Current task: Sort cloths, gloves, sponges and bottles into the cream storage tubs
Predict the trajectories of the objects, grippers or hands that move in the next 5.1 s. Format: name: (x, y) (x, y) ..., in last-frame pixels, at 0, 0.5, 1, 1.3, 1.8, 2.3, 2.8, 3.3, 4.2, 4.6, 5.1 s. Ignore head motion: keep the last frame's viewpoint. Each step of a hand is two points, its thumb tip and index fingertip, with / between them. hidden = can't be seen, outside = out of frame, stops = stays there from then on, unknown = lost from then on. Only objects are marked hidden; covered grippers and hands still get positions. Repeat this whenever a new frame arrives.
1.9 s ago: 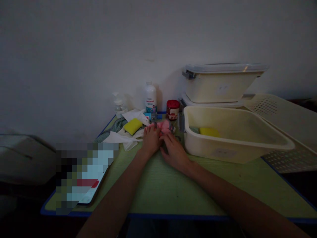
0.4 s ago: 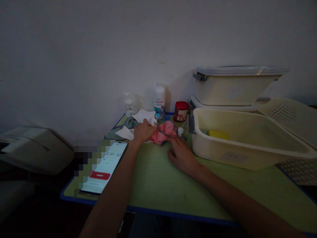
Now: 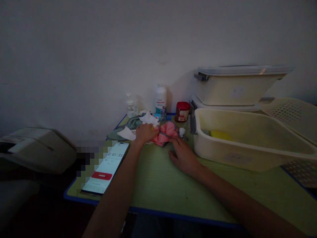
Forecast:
blue bottle: (158, 117) (158, 117) (158, 117) (158, 117) (160, 118) (162, 118) (162, 112) (172, 133) (162, 139) (164, 139) (167, 139)
pink cloth: (165, 133) (166, 135) (171, 136) (175, 135) (175, 135) (176, 136) (176, 135) (178, 131) stops
white fabric glove: (127, 134) (132, 132) (139, 131) (139, 130) hidden hidden hidden (136, 131) stops
white fabric glove: (149, 119) (158, 125) (163, 123) stops
left hand: (158, 129)/(152, 129) (160, 134)/(159, 131) (168, 130)/(165, 132) (168, 129)/(162, 134) (155, 121)/(157, 115) (159, 122)/(159, 118) (157, 117)/(158, 109) (171, 123)/(167, 123) (164, 125)/(166, 131) (154, 123)/(163, 129) (161, 122)/(168, 131)
right hand: (171, 151)/(167, 142) (172, 151)/(166, 144) (171, 150)/(169, 140) (167, 149)/(163, 139) (167, 151)/(164, 141) (167, 151)/(164, 141) (167, 151)/(163, 141) (166, 151)/(162, 140) (171, 145)/(165, 135) (165, 148)/(168, 130) (162, 153)/(166, 134)

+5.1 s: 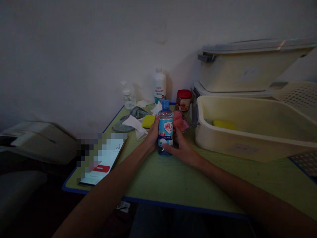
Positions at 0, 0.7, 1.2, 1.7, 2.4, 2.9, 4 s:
blue bottle: (165, 130) (160, 89) (176, 94) (174, 95) (172, 96) stops
yellow and green sponge: (155, 124) (155, 124) (155, 124) (155, 124) (155, 124) (151, 120) (172, 122)
pink cloth: (179, 121) (175, 123) (174, 123) stops
white fabric glove: (135, 124) (135, 124) (135, 124) (135, 124) (130, 121) (127, 121) (163, 130)
left hand: (160, 112)/(167, 121) (164, 78)/(155, 83) (184, 92)/(174, 88) unknown
right hand: (161, 144)/(166, 125) (165, 140)/(167, 128) (168, 142)/(168, 132) (169, 143)/(169, 133) (170, 142)/(167, 134) (170, 145)/(165, 136) (172, 131)/(175, 126)

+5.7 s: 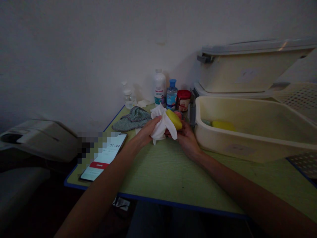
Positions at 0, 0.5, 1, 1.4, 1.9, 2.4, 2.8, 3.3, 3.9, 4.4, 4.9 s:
yellow and green sponge: (174, 120) (170, 116) (180, 111) stops
white fabric glove: (163, 126) (162, 131) (165, 126) (165, 138) (164, 147) (166, 145) (167, 145) (167, 151) (165, 146) (167, 151) (166, 156)
cream rubber glove: (139, 132) (139, 132) (142, 131) (144, 131) (147, 131) (143, 108) (141, 89) (152, 122) (146, 116) (147, 117) (144, 117)
left hand: (161, 115)/(167, 120) (166, 126)/(167, 124) (158, 120)/(162, 117) (157, 118)/(163, 116) (147, 129)/(144, 128) (137, 102)/(140, 101) (126, 55)/(136, 55) (133, 105)/(132, 103) (148, 122)/(143, 105) (149, 117)/(150, 110) (166, 146)/(165, 143)
right hand: (169, 133)/(173, 121) (166, 139)/(162, 123) (176, 123)/(171, 119) (168, 137)/(167, 125) (170, 145)/(164, 125) (171, 142)/(165, 124) (170, 142)/(165, 123) (170, 143)/(163, 140) (171, 143)/(162, 134) (171, 146)/(159, 133) (168, 147)/(163, 136)

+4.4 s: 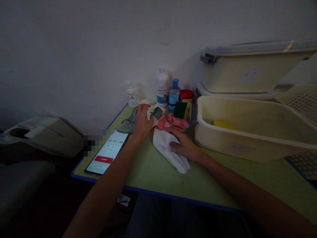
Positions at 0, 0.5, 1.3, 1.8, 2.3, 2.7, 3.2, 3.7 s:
white fabric glove: (168, 147) (169, 152) (163, 149) (166, 151) (165, 154) stops
left hand: (151, 115)/(153, 108) (167, 144)/(167, 140) (154, 138)/(155, 135) (172, 141)/(175, 139) (171, 156)/(171, 139) (166, 153)/(164, 137) (169, 157)/(167, 139) (166, 159)/(163, 139)
right hand: (172, 144)/(161, 130) (170, 144)/(165, 134) (174, 145)/(171, 132) (183, 143)/(172, 129) (178, 138)/(170, 139) (183, 167)/(179, 166) (182, 168)/(176, 158) (180, 189)/(166, 160)

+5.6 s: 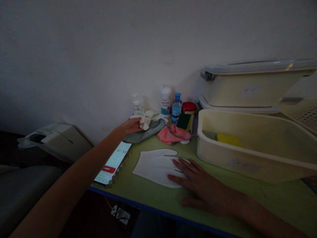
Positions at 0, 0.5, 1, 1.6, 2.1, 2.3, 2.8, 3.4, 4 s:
white fabric glove: (161, 118) (161, 118) (161, 118) (161, 118) (161, 118) (165, 120) (162, 120) (166, 118) (166, 96)
cream rubber glove: hidden hidden (148, 146) (152, 126) (152, 130) hidden hidden hidden (151, 126)

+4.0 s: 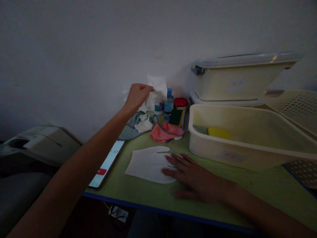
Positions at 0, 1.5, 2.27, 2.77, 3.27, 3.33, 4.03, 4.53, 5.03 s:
white fabric glove: (155, 91) (169, 155) (162, 152) (158, 150) (156, 158) (157, 158) (155, 157) (156, 158) (158, 162)
left hand: (151, 88)/(152, 91) (158, 151)/(156, 145) (154, 154)/(158, 142) (147, 142)/(151, 130) (146, 131)/(159, 139) (145, 133)/(159, 141) (144, 130)/(155, 133) (150, 142)/(149, 127) (146, 144)/(150, 145)

